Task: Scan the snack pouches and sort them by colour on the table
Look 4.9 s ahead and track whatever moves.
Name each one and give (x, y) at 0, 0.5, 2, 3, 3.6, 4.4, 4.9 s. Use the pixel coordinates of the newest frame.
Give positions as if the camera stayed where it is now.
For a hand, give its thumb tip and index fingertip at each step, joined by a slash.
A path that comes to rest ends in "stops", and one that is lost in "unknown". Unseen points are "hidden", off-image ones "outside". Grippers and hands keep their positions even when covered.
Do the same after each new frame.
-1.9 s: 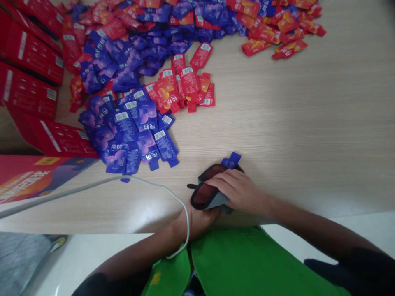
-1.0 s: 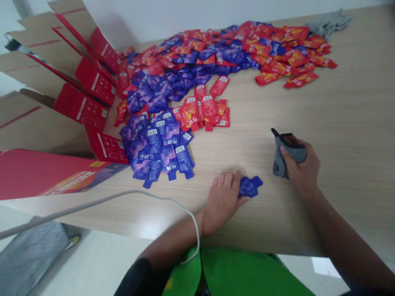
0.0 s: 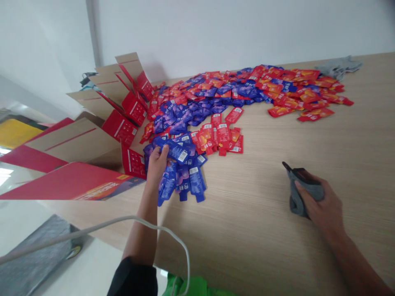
dark sunglasses with grey cloth: (304, 191) (302, 190) (303, 194) (304, 195) (301, 194) (293, 191) (293, 188)
blue snack pouch: (173, 151) (168, 150) (174, 169) (171, 178) stops
left hand: (168, 145)/(168, 152) (167, 155)/(151, 149) (176, 168)/(174, 170) (188, 202)/(189, 196) (189, 209)/(189, 204) (253, 105)/(251, 97) (250, 95)/(247, 90)
right hand: (297, 183)/(303, 174) (295, 185)/(300, 175) (297, 188)/(299, 178) (297, 188)/(301, 178) (296, 187)/(298, 177) (290, 189)/(288, 178) unknown

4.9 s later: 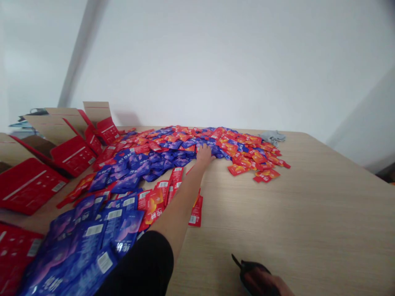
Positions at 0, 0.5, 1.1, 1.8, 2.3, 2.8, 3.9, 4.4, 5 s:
dark sunglasses with grey cloth: outside outside outside outside outside outside (221, 273) outside outside
blue snack pouch: hidden (210, 151) outside outside outside outside outside outside outside
left hand: (214, 154)/(211, 148) (212, 149)/(211, 147) outside outside outside outside outside outside outside

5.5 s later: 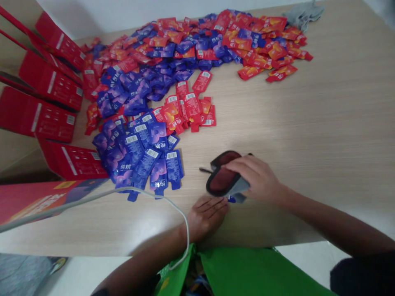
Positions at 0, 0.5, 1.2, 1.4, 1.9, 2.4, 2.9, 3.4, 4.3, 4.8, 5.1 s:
dark sunglasses with grey cloth: (227, 175) (226, 157) (273, 154) (271, 153) (273, 153) (268, 158) (233, 161) (225, 187) (231, 150) (223, 188) (228, 153)
blue snack pouch: (231, 194) (226, 184) (227, 185) (227, 188) (242, 174) (234, 181) (231, 184) (233, 172) (229, 181) (231, 171) (229, 181)
left hand: (222, 214)/(229, 209) (223, 214)/(230, 209) (235, 170)/(228, 154) (234, 170)/(230, 156) (239, 194)/(246, 191) (228, 220)/(231, 209) (230, 221)/(234, 211) (228, 219)/(232, 213) (228, 217)/(234, 210) (225, 216)/(231, 213) (226, 217)/(234, 211)
right hand: (231, 181)/(224, 168) (226, 163)/(221, 151) (268, 150)/(273, 140) (267, 150)/(272, 139) (268, 149)/(274, 138) (264, 159)/(267, 145) (234, 168)/(229, 156) (226, 195)/(219, 185) (233, 158)/(227, 145) (224, 195)/(216, 184) (230, 159)/(223, 146)

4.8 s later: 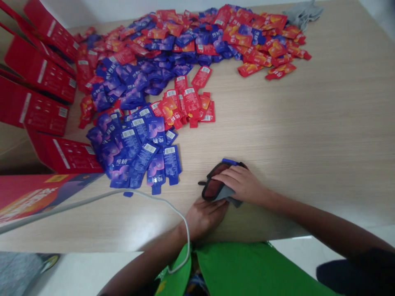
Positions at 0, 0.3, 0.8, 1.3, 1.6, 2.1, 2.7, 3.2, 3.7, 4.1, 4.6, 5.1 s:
dark sunglasses with grey cloth: (220, 183) (226, 148) (272, 145) (270, 151) (271, 151) (262, 159) (246, 142) (230, 161) (221, 189) (239, 139) (226, 170) (267, 149)
blue snack pouch: (228, 167) (227, 176) (232, 176) (225, 181) (233, 176) (230, 181) (229, 181) (227, 185) (232, 171) (228, 181) (225, 187) (232, 180)
left hand: (223, 211)/(228, 208) (224, 211)/(231, 205) (239, 181)/(228, 161) (239, 173)/(236, 164) (237, 194)/(243, 192) (224, 215)/(230, 205) (226, 215)/(231, 205) (225, 215)/(232, 206) (224, 213)/(228, 208) (225, 213)/(231, 205) (225, 212)/(231, 205) (237, 188)/(229, 169)
right hand: (221, 191)/(213, 179) (228, 155)/(221, 142) (267, 143)/(272, 129) (266, 148)/(270, 136) (266, 148)/(270, 136) (258, 162)/(258, 147) (246, 152)/(243, 136) (231, 168)/(224, 156) (223, 193)/(215, 184) (239, 148)/(236, 133) (226, 176)/(220, 166) (263, 147)/(267, 135)

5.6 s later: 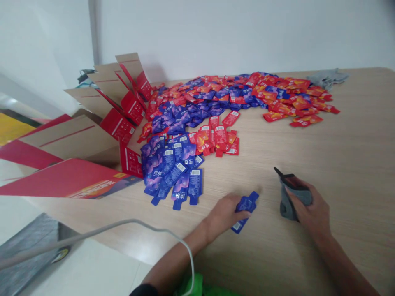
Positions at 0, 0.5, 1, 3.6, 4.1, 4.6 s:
blue snack pouch: (244, 211) (177, 154) (169, 155) stops
left hand: (251, 216)/(245, 207) (176, 149)/(173, 157) (167, 154)/(162, 149) (243, 105)/(241, 99) (244, 99)/(242, 98) unknown

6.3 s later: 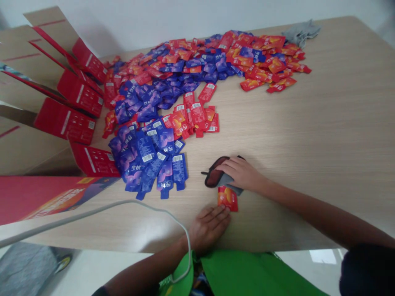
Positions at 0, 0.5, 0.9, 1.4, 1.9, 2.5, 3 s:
dark sunglasses with grey cloth: (223, 173) (223, 185) (229, 171) (226, 154) (222, 176) (222, 180) (221, 208)
red snack pouch: (228, 195) (228, 201) (228, 195) (226, 192) (227, 196) (228, 198) (225, 183)
left hand: (223, 227)/(232, 219) (223, 226)/(232, 219) (225, 225)/(232, 218) (224, 227)/(231, 219) (223, 226)/(232, 219) (224, 225)/(231, 219) (227, 217)/(222, 206)
right hand: (225, 177)/(218, 167) (223, 193)/(216, 183) (230, 179)/(222, 167) (228, 163)/(221, 152) (224, 182)/(217, 172) (222, 186)/(215, 177) (225, 213)/(215, 205)

